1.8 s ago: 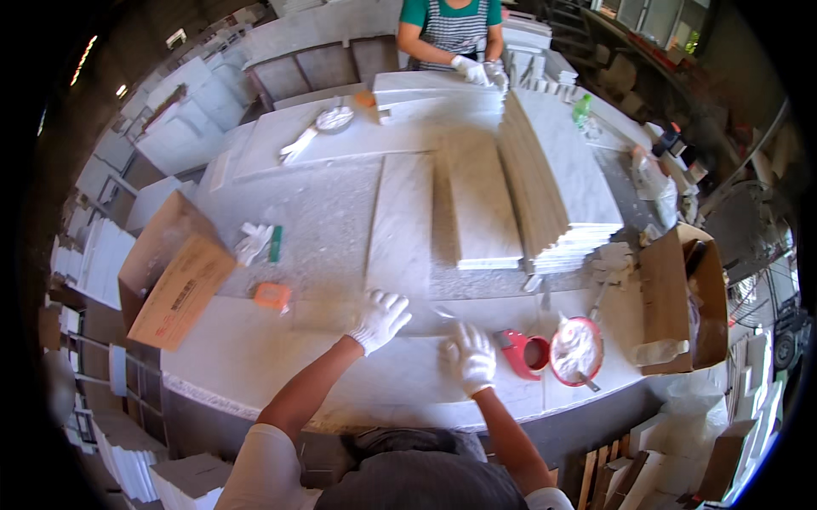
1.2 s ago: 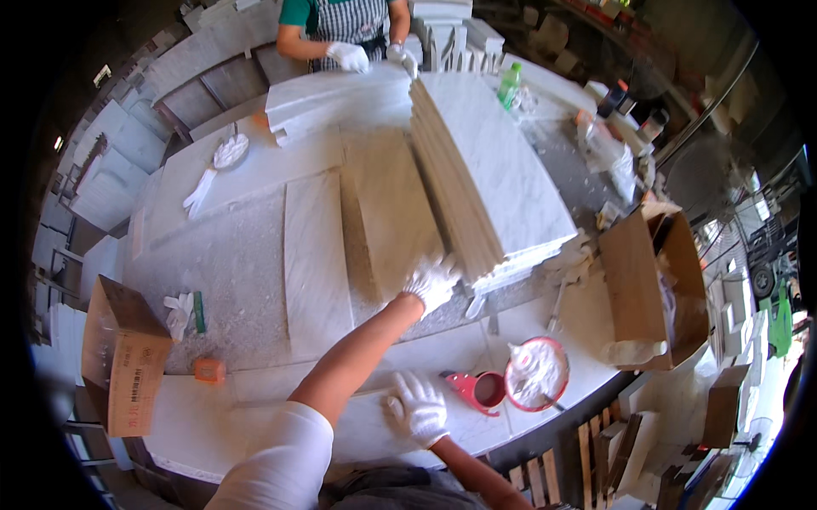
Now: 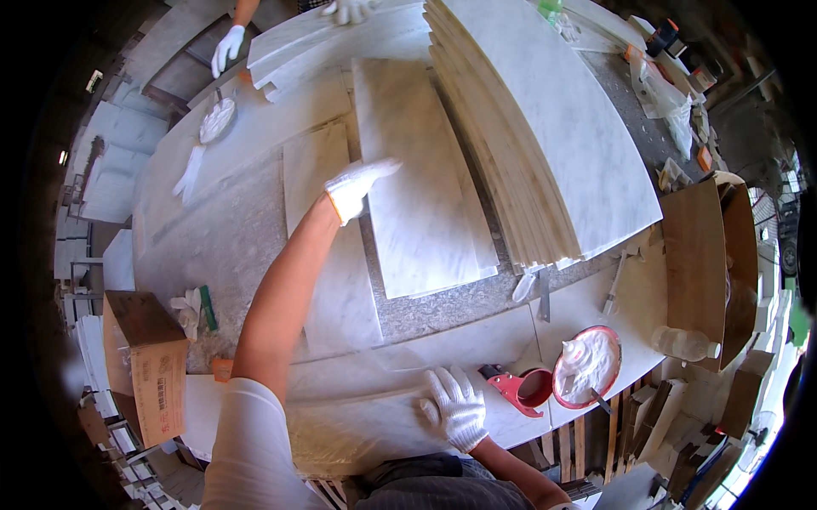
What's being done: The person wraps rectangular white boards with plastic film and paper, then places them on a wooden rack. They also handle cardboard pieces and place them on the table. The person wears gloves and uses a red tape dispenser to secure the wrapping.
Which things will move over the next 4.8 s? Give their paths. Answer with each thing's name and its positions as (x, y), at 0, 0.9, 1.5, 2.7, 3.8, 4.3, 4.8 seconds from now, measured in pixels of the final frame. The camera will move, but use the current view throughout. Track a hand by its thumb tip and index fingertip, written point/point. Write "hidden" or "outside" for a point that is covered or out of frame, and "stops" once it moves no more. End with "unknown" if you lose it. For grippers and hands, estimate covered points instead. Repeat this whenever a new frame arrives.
white marble tile: (415, 178) (294, 426) (344, 494) (353, 433) (363, 429) stops
clear plastic film: (383, 376) (377, 370) (332, 371) stops
left hand: (398, 163)/(397, 171) (271, 483)/(261, 450) (324, 482)/(333, 475) (312, 424)/(283, 407) (286, 406)/(260, 390) (436, 335)/(428, 322) (435, 328)/(429, 315)
right hand: (424, 401)/(431, 372) (432, 379)/(434, 359) (440, 359)/(439, 347) (442, 365)/(437, 347) (456, 398)/(481, 364) (470, 265)/(498, 238) (643, 270)/(673, 247)

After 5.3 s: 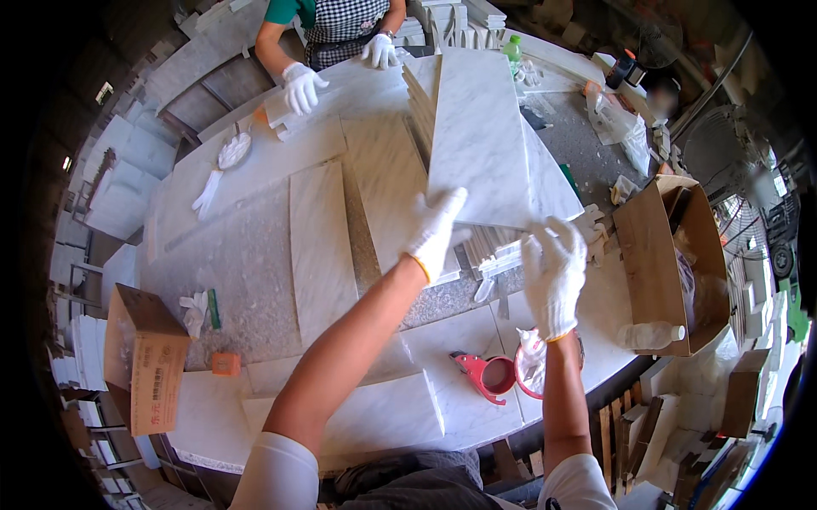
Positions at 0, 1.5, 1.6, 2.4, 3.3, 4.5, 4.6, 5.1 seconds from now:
white marble tile: (479, 143) (343, 432) (342, 429) (329, 416) (346, 412) (334, 416) stops
clear plastic film: (322, 365) (322, 365) (322, 365) (322, 365) (322, 365) (335, 420) (331, 415) (321, 378)
left hand: (462, 190)/(450, 191) (267, 428)/(269, 421) (265, 424)/(266, 418) (241, 403)/(238, 399) (261, 419)/(264, 419) (264, 439)/(258, 425) (262, 434)/(244, 415) (255, 388)/(253, 380)
right hand: (531, 243)/(537, 229) (389, 453)/(382, 438) (386, 450)/(379, 436) (449, 409)/(463, 386) (428, 400)/(452, 376) (436, 411)/(428, 396) (437, 405)/(434, 376) (430, 363)/(431, 357)

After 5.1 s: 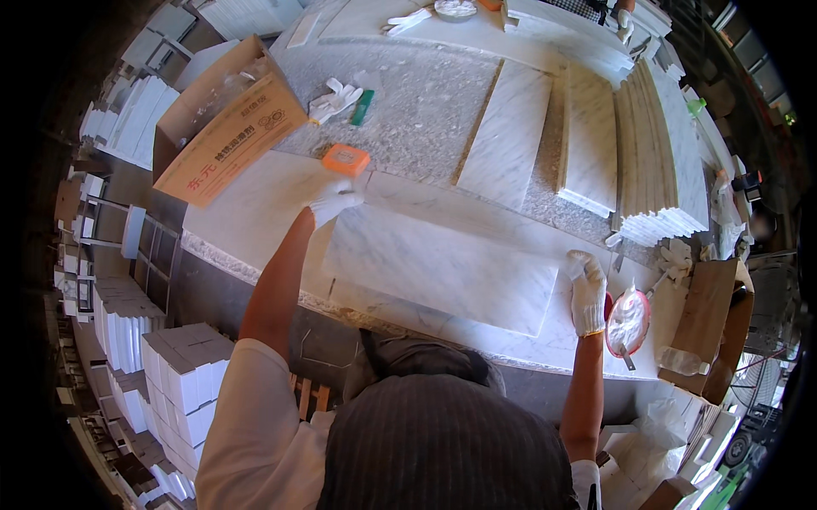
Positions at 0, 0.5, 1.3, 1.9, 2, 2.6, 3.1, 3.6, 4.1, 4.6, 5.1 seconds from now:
clear plastic film: (460, 223) (461, 216) (439, 263) (433, 269) (445, 270) (439, 273) (431, 269) (434, 271) (445, 284) stops
left hand: (361, 200)/(360, 194) (355, 191)/(353, 191) (329, 217)/(324, 209) (322, 213)/(318, 206) (351, 207)/(349, 194) (507, 343)/(533, 333) (490, 297)/(497, 283) (356, 268)/(342, 239) (345, 234)/(330, 205) (647, 247)/(665, 224) (691, 232)/(695, 220)
right hand: (573, 262)/(570, 259) (584, 242)/(575, 239) (534, 322)/(535, 313) (530, 323)/(533, 315) (532, 325)/(534, 316) (554, 328)/(560, 311) (517, 295)/(532, 268) (522, 297)/(538, 272) (511, 299)/(530, 272) (508, 298)/(525, 272) (503, 303)/(518, 275)

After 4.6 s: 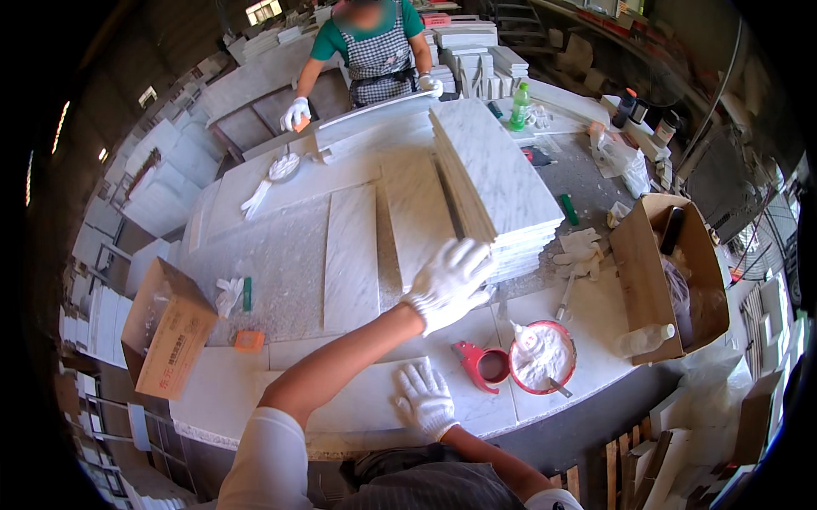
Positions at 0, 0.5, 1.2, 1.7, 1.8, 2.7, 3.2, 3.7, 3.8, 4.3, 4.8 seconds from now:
white marble tile: (495, 166) (490, 164) (466, 185) (460, 182) (443, 199) (334, 390) (342, 397) (354, 395) (355, 396) (354, 394) (341, 392)
left hand: (482, 296)/(489, 262) (554, 231)/(554, 214) (459, 166)/(436, 169) (458, 167)/(458, 171) (436, 185)/(437, 187) (299, 412)/(305, 401) (321, 427)/(323, 413) (276, 390)/(261, 377) (277, 389)/(264, 377) (275, 385)/(264, 374) (274, 388)/(257, 374)
right hand: (398, 400)/(403, 373) (397, 405)/(400, 377) (397, 410)/(398, 383) (401, 405)/(402, 379) (400, 406)/(401, 379) (438, 396)/(446, 378) (448, 395)/(442, 376) (449, 396)/(445, 378) (451, 396)/(452, 380) (440, 398)/(456, 377) (435, 406)/(447, 374)

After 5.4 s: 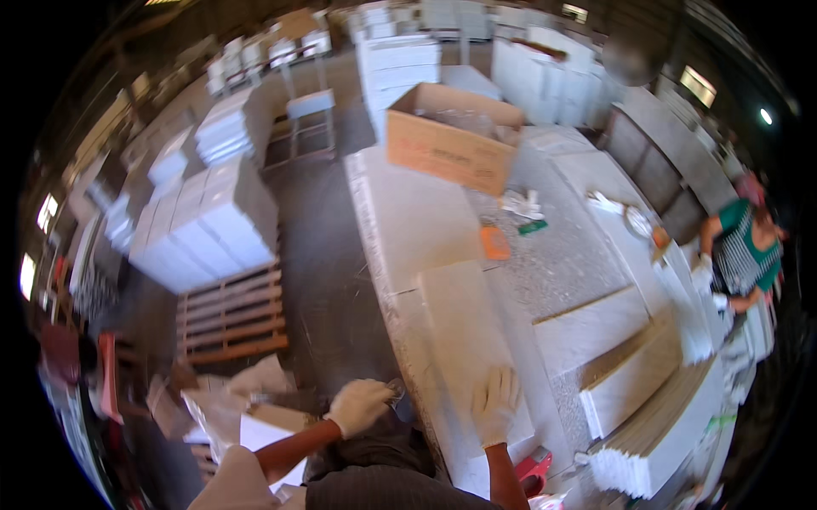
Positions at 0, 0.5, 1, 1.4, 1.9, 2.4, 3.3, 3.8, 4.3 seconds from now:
flat metal blade: (570, 474) (570, 474) (570, 474) (570, 474) (570, 474) (570, 474) (570, 474) (570, 474) (541, 500)
flattened white cardboard box: (274, 444) (274, 444) (285, 476) (300, 482) (289, 472) (267, 435) (261, 439) (259, 461) (271, 475)
left hand: (385, 410)/(387, 404) (235, 430)/(227, 422) (254, 473)/(239, 466) (288, 499)/(286, 503) (266, 477)/(270, 473) (321, 398)/(323, 391) (278, 443)/(279, 442) (248, 474)/(252, 472) (264, 482)/(265, 483)
right hand: (481, 389)/(498, 368) (492, 387)/(503, 369) (495, 383)/(503, 364) (496, 387)/(508, 370) (484, 397)/(495, 382) (447, 431)/(460, 417) outside (525, 508)/(535, 499) outside

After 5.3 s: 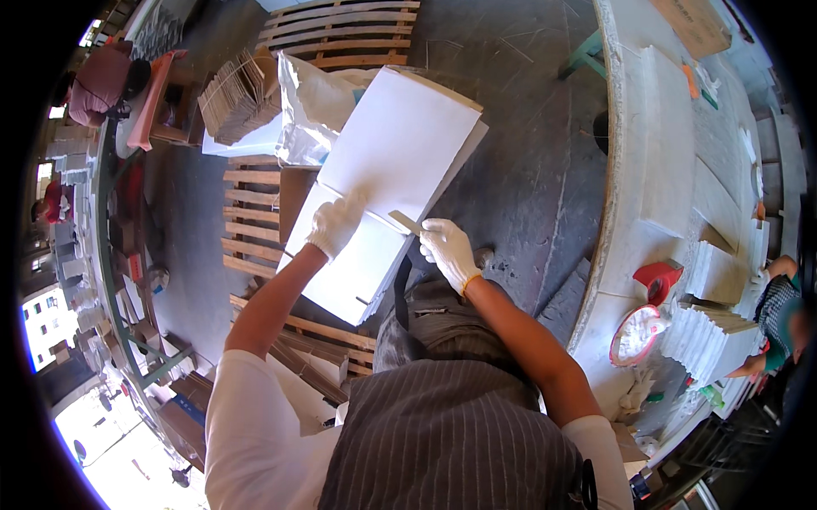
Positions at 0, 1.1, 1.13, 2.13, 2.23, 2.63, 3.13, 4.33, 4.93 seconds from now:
flat metal blade: (407, 223) (390, 229) (391, 229) (471, 221) (500, 229) (562, 255) (672, 317) hidden hidden
flattened white cardboard box: (380, 191) (378, 192) (379, 192) (378, 189) (379, 187) (382, 192) (359, 190) (738, 225) (700, 143)
left hand: (353, 208)/(352, 201) (360, 209)/(358, 214) (360, 209)/(358, 214) (342, 188)/(315, 174) (346, 190)/(320, 174) (338, 188)/(321, 189) (303, 181)/(299, 181) (718, 205)/(736, 222) (670, 98)/(682, 91)
right hand: (422, 234)/(423, 226) (402, 241)/(399, 234) (403, 242)/(400, 235) (486, 241)/(484, 229) (512, 250)/(510, 238) (567, 282)/(563, 272) (676, 349)/(682, 338) (719, 305)/(734, 290) (683, 225)/(701, 224)

